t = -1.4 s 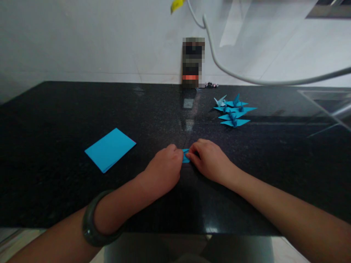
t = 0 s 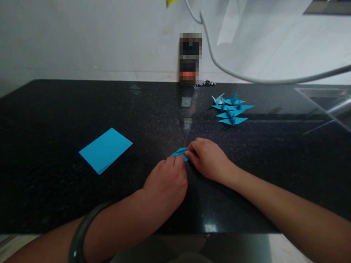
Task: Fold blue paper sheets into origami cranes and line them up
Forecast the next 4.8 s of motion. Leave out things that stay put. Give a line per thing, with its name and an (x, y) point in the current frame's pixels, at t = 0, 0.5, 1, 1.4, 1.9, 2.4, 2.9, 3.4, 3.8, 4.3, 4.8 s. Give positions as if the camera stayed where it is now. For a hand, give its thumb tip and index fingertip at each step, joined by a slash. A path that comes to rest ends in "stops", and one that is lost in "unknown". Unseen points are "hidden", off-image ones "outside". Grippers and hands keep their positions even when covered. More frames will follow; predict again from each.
partly folded blue paper crane: (183, 153) (182, 153) (183, 154) (184, 151) (188, 151) (186, 152) (187, 159) stops
left hand: (177, 175)/(179, 170) (176, 175)/(177, 173) (173, 178)/(174, 176) (171, 152)/(174, 147) (178, 154)/(182, 154) (183, 162)/(185, 158) (185, 168)/(182, 172) (181, 165)/(184, 171) (182, 164)/(182, 170) (182, 164)/(182, 168) (181, 162)/(182, 167)
right hand: (187, 152)/(190, 155) (185, 153)/(190, 154) (190, 151)/(192, 155) (189, 151)/(187, 143) (190, 158)/(188, 152) (193, 155)/(188, 154) (194, 168)/(194, 169) (197, 168)/(196, 170) (194, 169)/(195, 168) (195, 164)/(195, 168) (195, 162)/(195, 166)

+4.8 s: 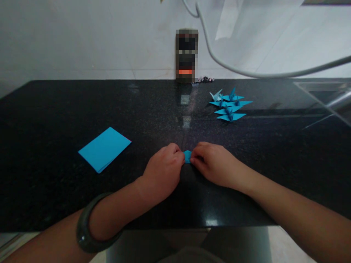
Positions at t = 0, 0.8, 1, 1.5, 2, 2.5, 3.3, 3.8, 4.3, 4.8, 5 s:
left hand: (180, 159)/(181, 164) (181, 160)/(180, 164) (180, 160)/(180, 165) (179, 180)/(186, 165) (178, 178)/(179, 169) (178, 179)/(177, 176) (177, 171)/(191, 163) (178, 163)/(185, 162) (177, 160)/(180, 161) (180, 163)/(181, 162) (179, 158)/(180, 162)
right hand: (194, 158)/(194, 162) (194, 158)/(196, 163) (194, 158)/(196, 162) (194, 159)/(197, 162) (193, 158)/(195, 162) (198, 160)/(204, 162) (198, 170)/(195, 177) (191, 164)/(194, 167) (187, 164)/(187, 161) (188, 159)/(188, 161) (188, 157)/(188, 160)

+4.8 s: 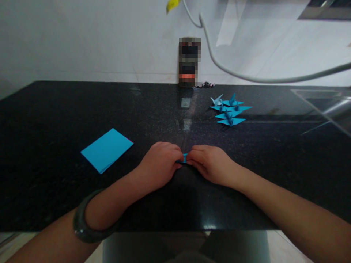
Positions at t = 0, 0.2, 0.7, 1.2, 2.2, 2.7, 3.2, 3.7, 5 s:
left hand: (180, 165)/(182, 164) (180, 161)/(180, 164) (180, 158)/(180, 163) (180, 160)/(180, 165) (178, 160)/(179, 166) (176, 159)/(177, 166) (177, 159)/(178, 165) (173, 170)/(178, 167) (173, 175)/(176, 171)
right hand: (189, 162)/(189, 164) (189, 159)/(188, 163) (190, 160)/(187, 163) (189, 160)/(188, 165) (189, 160)/(189, 162) (189, 157)/(190, 161) (188, 157)/(190, 160) (189, 157)/(190, 158) (193, 169)/(190, 164)

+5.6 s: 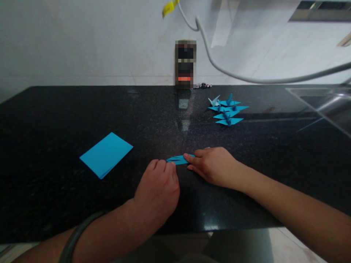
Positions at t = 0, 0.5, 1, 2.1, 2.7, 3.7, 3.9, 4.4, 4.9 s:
partly folded blue paper crane: (180, 159) (191, 143) (196, 138) (195, 139) (195, 141) (192, 136) (193, 138) (193, 139) (195, 141)
left hand: (171, 176)/(173, 174) (175, 150)/(172, 142) (197, 138)/(195, 143) (198, 143)/(196, 142) (199, 145)/(199, 141) (196, 143)/(201, 143) (197, 145)/(203, 144) (196, 146)/(203, 145) (194, 146)/(201, 147)
right hand: (189, 167)/(185, 158) (192, 151)/(195, 151) (197, 143)/(200, 142) (198, 142)/(200, 142) (200, 144)/(202, 148) (200, 145)/(195, 144) (198, 145)/(195, 147) stops

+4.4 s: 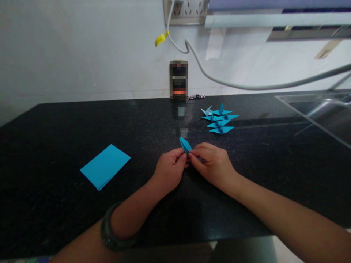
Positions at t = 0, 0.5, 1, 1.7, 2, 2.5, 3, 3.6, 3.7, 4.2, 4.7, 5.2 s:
partly folded blue paper crane: (187, 148) (188, 150) (193, 149) (195, 149) (193, 152) (189, 151) (187, 152) (188, 147) (187, 147) (186, 148) stops
left hand: (189, 155)/(196, 154) (188, 156)/(194, 156) (186, 156)/(190, 155) (189, 155)/(193, 154) (192, 155)/(191, 149) (194, 156)/(190, 155) (192, 160)/(189, 159) (193, 154)/(193, 154) (192, 153)/(191, 155) stops
right hand: (192, 155)/(189, 158) (193, 156)/(191, 158) (192, 156)/(191, 155) (194, 158)/(195, 157) (193, 157)/(195, 154) (194, 155)/(197, 151) (193, 157)/(193, 156) (192, 154)/(195, 153) (192, 154)/(193, 153) (188, 158)/(189, 151) (191, 154)/(191, 157) (192, 153)/(193, 154)

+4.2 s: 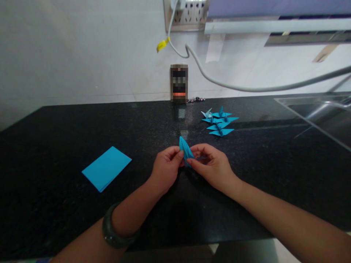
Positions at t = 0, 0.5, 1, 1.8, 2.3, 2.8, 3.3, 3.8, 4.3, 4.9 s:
right hand: (189, 160)/(189, 154) (191, 156)/(192, 160) (193, 156)/(193, 156) (191, 156)/(189, 159) (188, 159)/(190, 156) (189, 159)/(187, 159) (189, 159)/(188, 161) (189, 159)/(188, 162) (188, 157)/(188, 160) (192, 153)/(193, 155)

